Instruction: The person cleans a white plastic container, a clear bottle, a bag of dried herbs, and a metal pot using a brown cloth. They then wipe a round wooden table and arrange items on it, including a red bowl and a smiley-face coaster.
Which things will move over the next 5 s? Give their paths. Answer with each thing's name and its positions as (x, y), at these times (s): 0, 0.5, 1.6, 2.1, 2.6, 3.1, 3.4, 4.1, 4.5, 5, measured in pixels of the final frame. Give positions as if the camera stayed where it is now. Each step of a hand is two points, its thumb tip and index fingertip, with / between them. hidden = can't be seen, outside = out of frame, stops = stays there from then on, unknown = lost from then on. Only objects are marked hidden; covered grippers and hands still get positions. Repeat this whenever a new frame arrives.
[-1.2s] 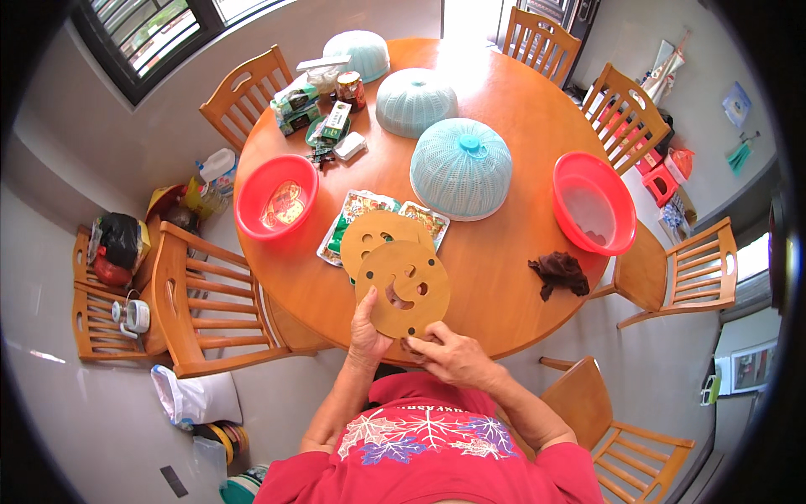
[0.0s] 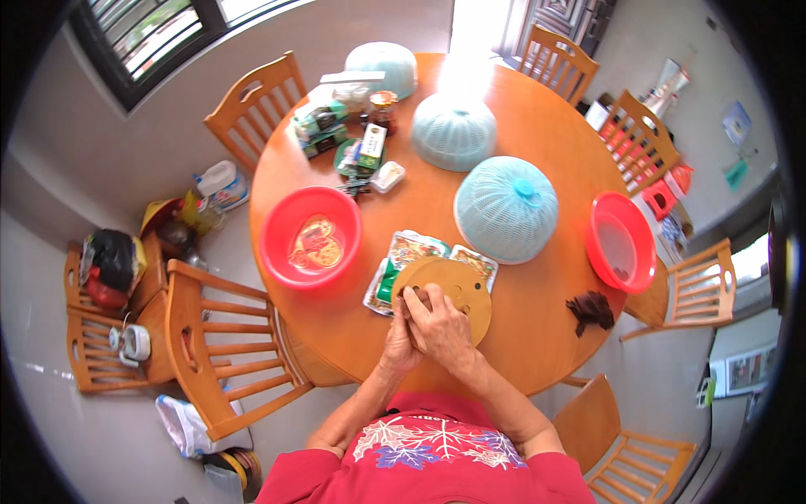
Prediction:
round wooden smiley-face coaster: (447, 305) (407, 259) (420, 207) (427, 203) (432, 195) stops
round wooden smiley-face coaster: (440, 296) (440, 296) (440, 296) (440, 296) (440, 296) (433, 298) (434, 298) (448, 313) (453, 316) (449, 310)
brown wiping cloth: (414, 300) (488, 326) (506, 309) (512, 304) (512, 303) (459, 292) (457, 294) (455, 263) (417, 314) (410, 299)
left hand: (395, 302)/(423, 289) (365, 259)/(373, 244) (408, 219)/(400, 215) (414, 218)/(409, 215) (416, 223)/(408, 212) (408, 304)/(388, 282) (413, 297)/(399, 284) (416, 293)/(415, 286) (391, 298)/(423, 297) (392, 293)/(414, 287)
right hand: (413, 319)/(409, 290) (485, 336)/(486, 313) (507, 306)/(513, 293) (515, 300)/(521, 289) (512, 298)/(519, 286) (459, 304)/(468, 282) (458, 308)/(462, 283) (446, 284)/(452, 259) (418, 330)/(414, 313) (414, 320)/(412, 295)

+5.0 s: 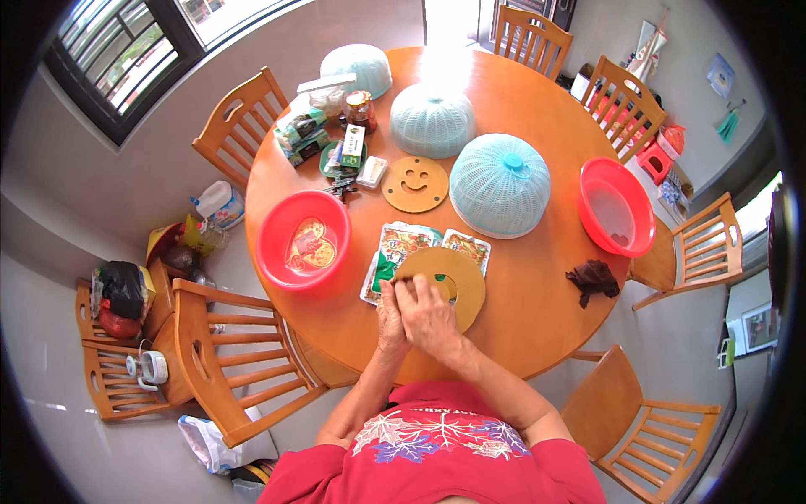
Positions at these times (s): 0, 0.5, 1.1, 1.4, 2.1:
round wooden smiley-face coaster: (440, 292) (449, 316) (430, 296) (425, 287) (423, 293)
brown wiping cloth: (403, 287) (466, 261) (453, 275) (484, 310) (442, 314)
left hand: (386, 284)/(407, 276) (414, 299)/(422, 289) (390, 285)/(400, 276) (382, 281)/(389, 270) (391, 286)/(422, 273)
right hand: (409, 307)/(404, 283) (462, 275)/(462, 259) (455, 284)/(455, 260) (480, 284)/(477, 275) (430, 343)/(421, 325)

